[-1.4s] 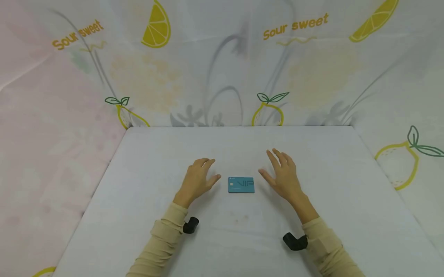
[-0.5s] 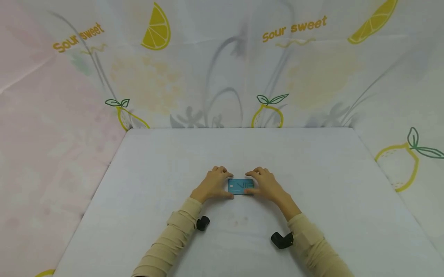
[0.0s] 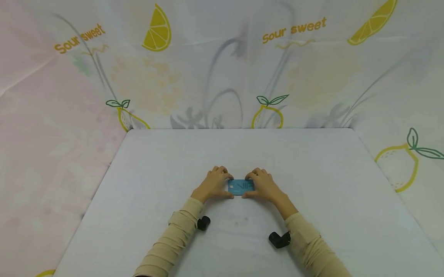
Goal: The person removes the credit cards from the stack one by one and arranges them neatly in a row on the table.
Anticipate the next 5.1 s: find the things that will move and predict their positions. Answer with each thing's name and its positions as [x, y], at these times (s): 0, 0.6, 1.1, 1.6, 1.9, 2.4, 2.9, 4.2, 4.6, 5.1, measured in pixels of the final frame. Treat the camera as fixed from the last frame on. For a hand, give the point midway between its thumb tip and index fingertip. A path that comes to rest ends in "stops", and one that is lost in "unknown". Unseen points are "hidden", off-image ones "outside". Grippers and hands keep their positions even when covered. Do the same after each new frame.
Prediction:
teal VIP card: [241, 187] [241, 187] [241, 186] [240, 185] [238, 183] [232, 179] [225, 175] [209, 168] [201, 167] [194, 165]
left hand: [230, 189] [230, 188] [230, 188] [229, 187] [226, 184] [220, 180] [214, 176] [198, 170] [190, 168] [183, 166]
right hand: [240, 189] [241, 189] [240, 189] [240, 188] [237, 186] [231, 181] [224, 177] [209, 170] [201, 168] [194, 167]

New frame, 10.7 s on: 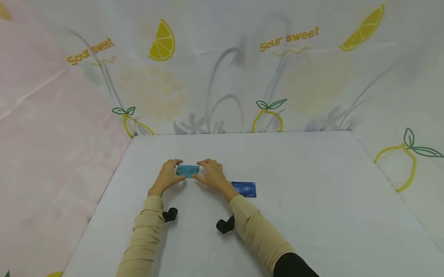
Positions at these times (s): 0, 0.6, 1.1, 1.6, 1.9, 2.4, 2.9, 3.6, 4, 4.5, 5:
left hand: [179, 169] [186, 169] [195, 171] [204, 174] [209, 177] [217, 179] [226, 182] [231, 185] [232, 188] stops
right hand: [191, 170] [196, 171] [203, 174] [210, 176] [217, 176] [229, 180] [241, 182] [246, 187] stops

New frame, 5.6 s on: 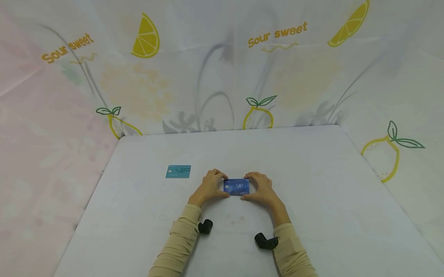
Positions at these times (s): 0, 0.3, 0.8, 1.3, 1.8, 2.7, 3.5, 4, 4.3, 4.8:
dark blue VIP card: [237, 187] [236, 186] [236, 184] [235, 181] [230, 177] [215, 170] [206, 170] [202, 170] stops
left hand: [225, 188] [225, 188] [225, 186] [223, 182] [217, 178] [204, 171] [194, 170] [191, 171] stops
right hand: [239, 188] [239, 187] [238, 185] [238, 182] [232, 178] [219, 171] [208, 170] [204, 171] stops

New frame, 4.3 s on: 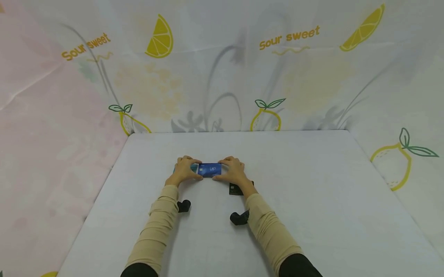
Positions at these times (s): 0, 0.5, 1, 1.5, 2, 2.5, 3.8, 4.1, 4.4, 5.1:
left hand: [198, 170] [198, 171] [197, 170] [197, 170] [197, 171] [198, 171] [198, 168] [201, 167] [207, 169] [218, 175]
right hand: [211, 170] [211, 170] [211, 170] [210, 170] [211, 170] [211, 170] [213, 168] [215, 168] [220, 170] [230, 174]

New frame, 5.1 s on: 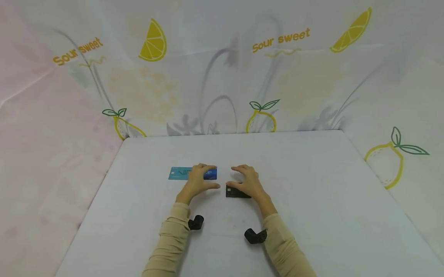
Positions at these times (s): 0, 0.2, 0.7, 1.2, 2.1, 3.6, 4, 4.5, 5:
black card: [237, 192] [237, 192] [237, 192] [237, 192] [237, 190] [238, 190] [239, 189] [238, 184] [233, 176]
left hand: [214, 177] [217, 178] [223, 183] [227, 188] [228, 191] [228, 191] [229, 190] [227, 185] [223, 177]
right hand: [226, 176] [229, 178] [236, 181] [239, 185] [238, 191] [241, 192] [241, 189] [240, 185] [235, 177]

